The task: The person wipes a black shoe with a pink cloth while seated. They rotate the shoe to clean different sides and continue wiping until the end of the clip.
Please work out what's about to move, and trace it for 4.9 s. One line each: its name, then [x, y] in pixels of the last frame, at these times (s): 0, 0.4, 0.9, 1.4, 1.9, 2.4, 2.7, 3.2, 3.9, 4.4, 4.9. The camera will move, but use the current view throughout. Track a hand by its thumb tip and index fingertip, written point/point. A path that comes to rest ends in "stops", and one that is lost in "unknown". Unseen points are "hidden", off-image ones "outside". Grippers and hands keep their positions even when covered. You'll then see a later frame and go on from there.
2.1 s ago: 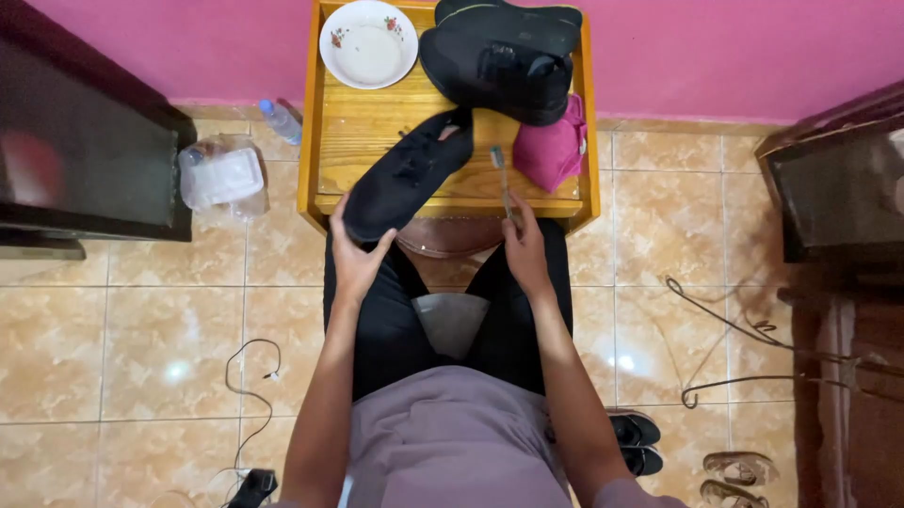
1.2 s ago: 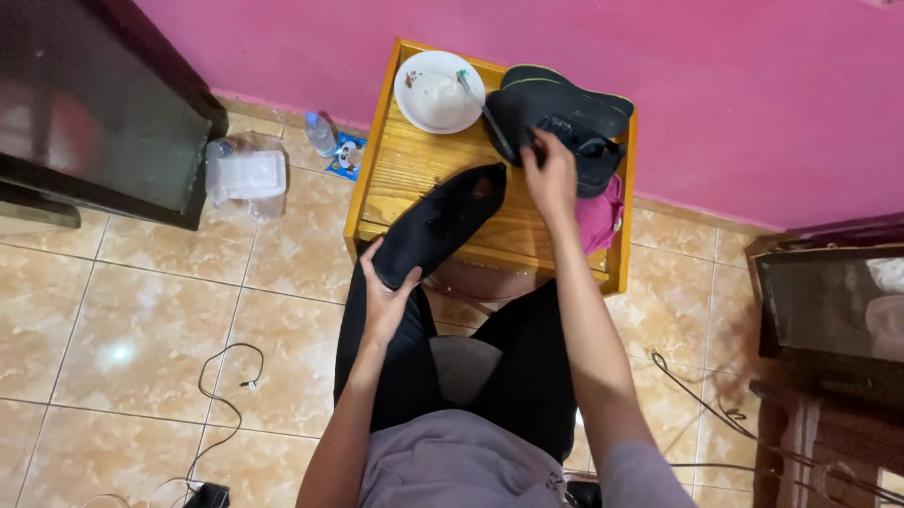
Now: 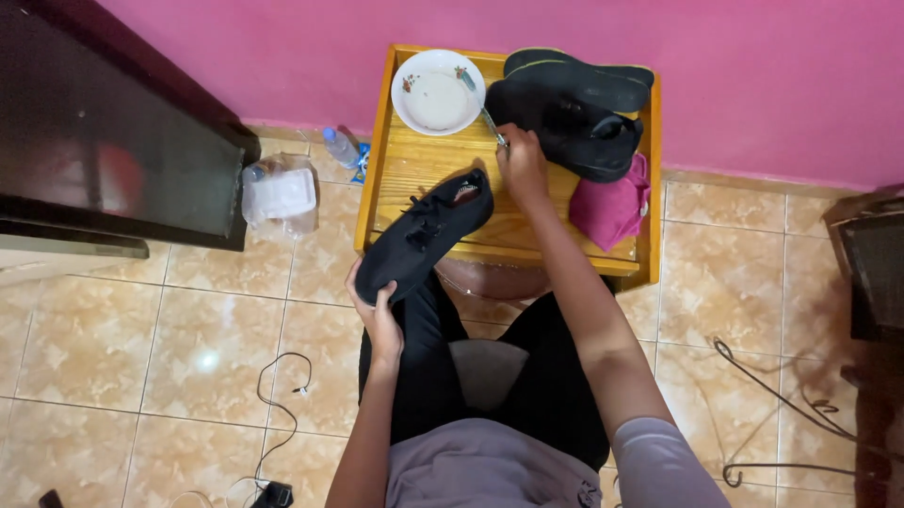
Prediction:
black lace-up shoe: [425, 234] [427, 235] [440, 231] [463, 222] [467, 222] [467, 222] [467, 222] [467, 222] [467, 222] [467, 222] [470, 215]
pink cloth: [610, 206] [610, 206] [612, 200] [623, 223] [553, 282] [542, 335] [526, 347] [521, 324] [541, 284] [536, 285] [555, 201]
left hand: [393, 277]/[359, 255] [397, 282]/[363, 260] [405, 271]/[378, 252] [431, 265]/[402, 245] [564, 340]/[557, 279] [536, 314]/[549, 305] [537, 316]/[549, 310] [528, 297]/[538, 287] [541, 321]/[534, 311] [536, 312]/[536, 307] [472, 285]/[439, 216]
right hand: [501, 147]/[496, 134] [499, 115]/[490, 103] [573, 227]/[604, 193] [665, 224]/[666, 208] [583, 275]/[579, 258] [589, 303]/[570, 280] [553, 335]/[534, 296] [534, 308]/[515, 290] [563, 291]/[562, 262] [568, 298]/[541, 284] [544, 211]/[564, 208]

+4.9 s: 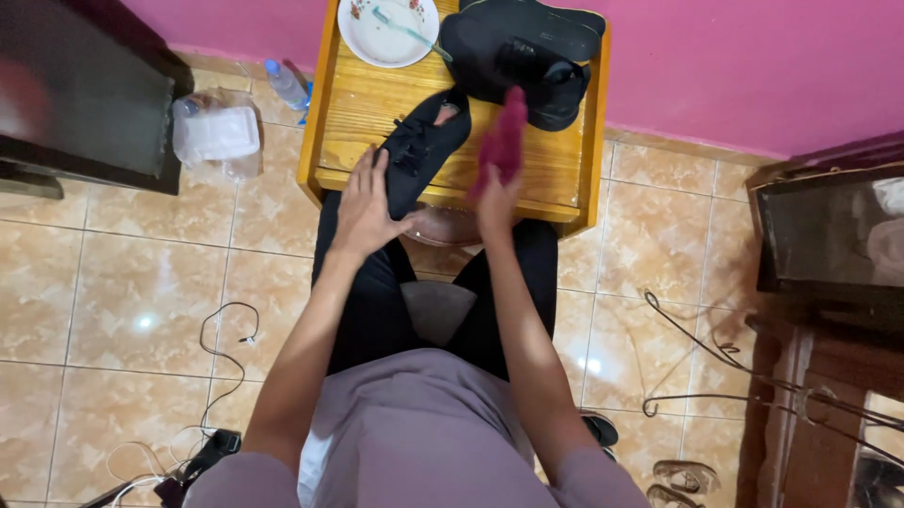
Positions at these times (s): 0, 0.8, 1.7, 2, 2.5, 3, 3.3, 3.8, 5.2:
pink cloth: [503, 144] [511, 129] [456, 133] [409, 189] [461, 133] [475, 161] [421, 172] [495, 130] [451, 202]
left hand: [418, 223]/[386, 149] [429, 147]/[440, 103] [418, 119]/[410, 124] stops
right hand: [493, 154]/[512, 154] [496, 143]/[522, 133] [444, 178]/[445, 123] [402, 225]/[392, 196] [453, 177]/[450, 119] [486, 179]/[498, 177] [415, 223]/[398, 175] [502, 145]/[523, 140] [481, 206]/[489, 181]

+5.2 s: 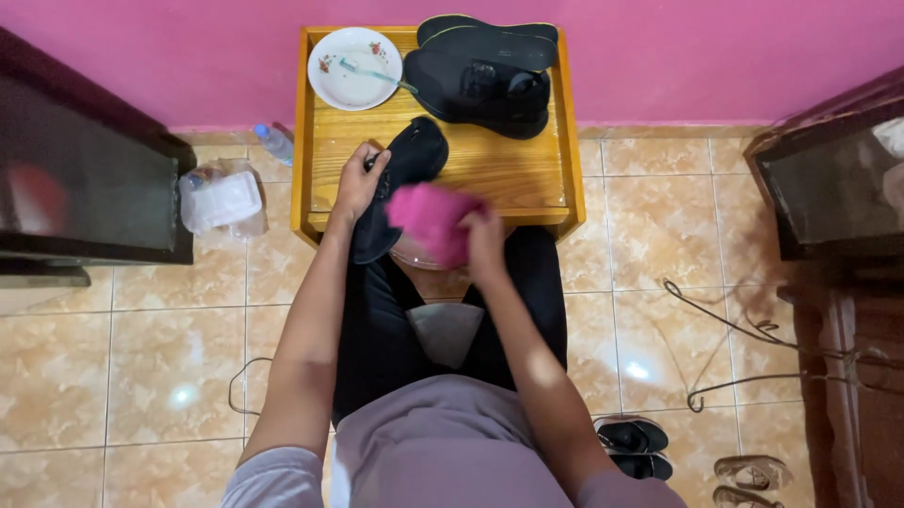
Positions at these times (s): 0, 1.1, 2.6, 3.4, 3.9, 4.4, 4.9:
pink cloth: [434, 223] [388, 241] [420, 238] [430, 220] [400, 262] [400, 231] [456, 135]
right hand: [463, 221]/[467, 197] [395, 280]/[368, 251] [444, 246]/[441, 225] [451, 223]/[462, 208] [413, 272]/[412, 253] [386, 275]/[365, 234] [431, 158]/[435, 127]

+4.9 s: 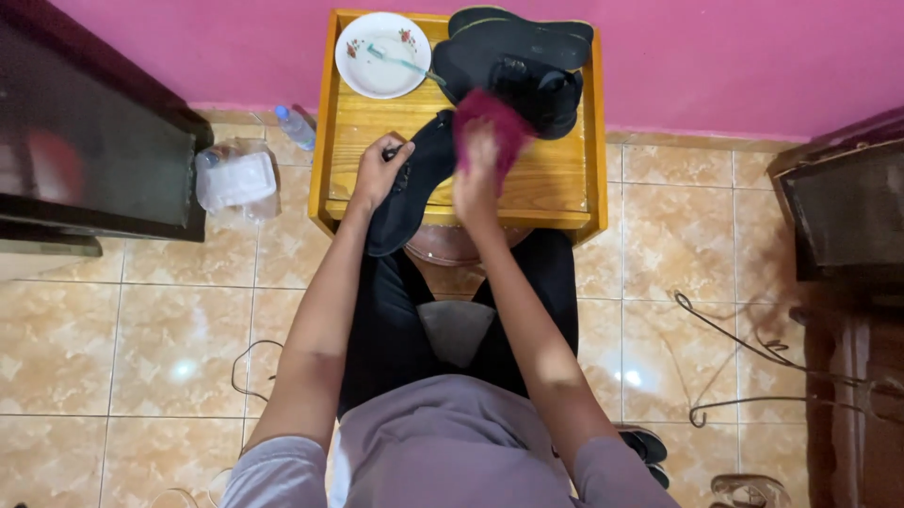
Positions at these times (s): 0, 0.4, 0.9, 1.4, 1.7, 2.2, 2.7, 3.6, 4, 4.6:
black lace-up shoe: [415, 178] [423, 176] [425, 159] [410, 180] [424, 174] [428, 166] [410, 181] [426, 163] [415, 182] [429, 176]
pink cloth: [489, 134] [414, 231] [430, 202] [458, 177] [413, 241] [429, 212] [460, 191] [429, 203] [469, 198] [428, 258]
right hand: [461, 156]/[467, 125] [410, 269]/[393, 243] [415, 252]/[402, 201] [434, 213]/[435, 175] [413, 278]/[393, 249] [413, 257]/[402, 215] [431, 225]/[430, 186] [409, 250]/[398, 204] [497, 206]/[512, 186] [438, 261]/[425, 230]

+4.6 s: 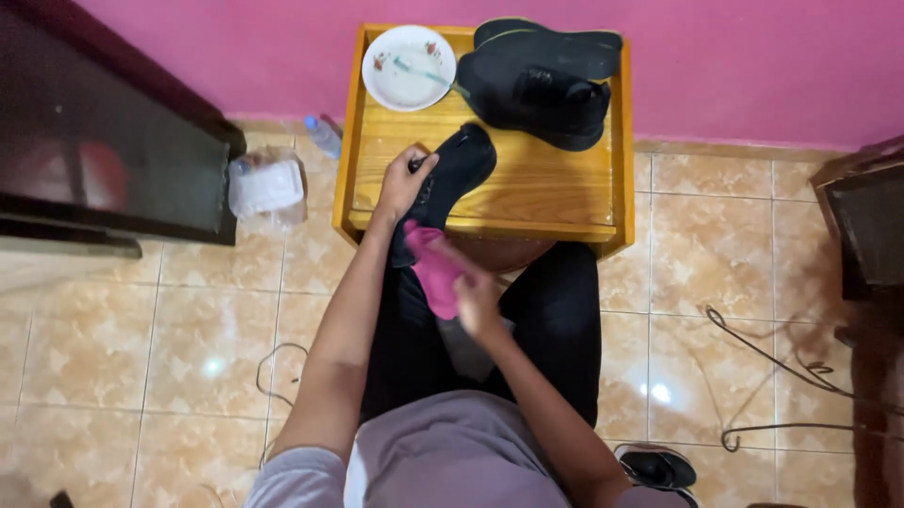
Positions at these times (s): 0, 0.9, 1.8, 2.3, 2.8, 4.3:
black lace-up shoe: [442, 185] [433, 172] [444, 191] [428, 211] [445, 199] [450, 190]
pink cloth: [436, 268] [455, 198] [452, 272] [493, 262] [584, 234] [536, 202]
left hand: [439, 155]/[428, 162] [434, 154]/[424, 160] [446, 157]/[435, 156] [473, 185]/[453, 181] [439, 184]/[425, 156] [435, 173]/[420, 176]
right hand: [447, 271]/[435, 240] [442, 243]/[423, 200] [477, 272]/[482, 256] [524, 261]/[518, 253] [581, 238]/[597, 216] [565, 192]/[580, 193]

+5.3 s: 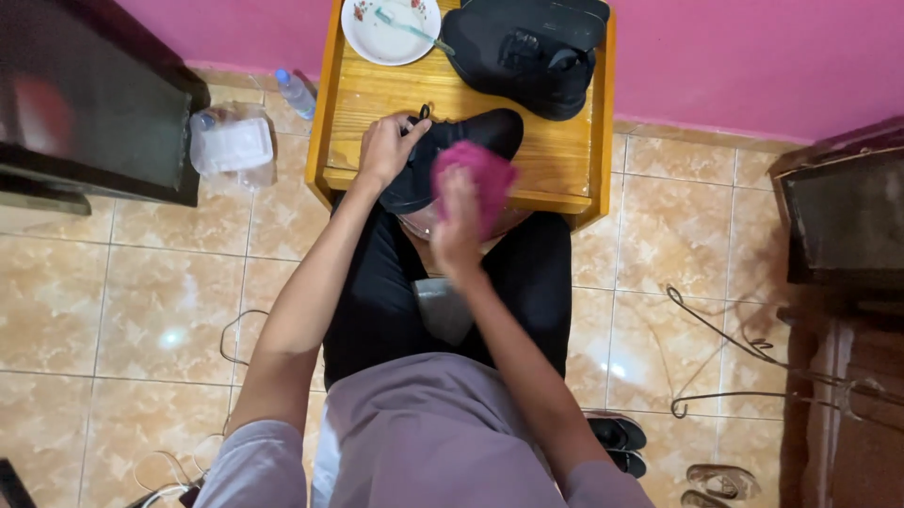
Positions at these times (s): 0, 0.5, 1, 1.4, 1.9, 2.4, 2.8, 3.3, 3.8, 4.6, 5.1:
pink cloth: [475, 183] [481, 166] [468, 164] [478, 169] [478, 167] [465, 176] [475, 170] [472, 172] [475, 169] [452, 176] [449, 250]
left hand: [432, 123]/[415, 137] [424, 155]/[414, 140] [404, 136]/[416, 127] [402, 123]/[414, 132] [399, 121]/[412, 136] [399, 121]/[412, 139] [401, 122]/[412, 139] [417, 133]/[418, 132] [421, 151]/[420, 136] [422, 142]/[413, 135] [425, 128]/[423, 128]
right hand: [448, 210]/[443, 173] [457, 194]/[464, 161] [448, 191]/[446, 158] [460, 196]/[461, 157] [461, 192]/[463, 154] [446, 204]/[448, 163] [461, 188]/[467, 158] [476, 191]/[475, 157] [477, 199]/[477, 155] [450, 204]/[446, 165] [475, 227]/[480, 227]

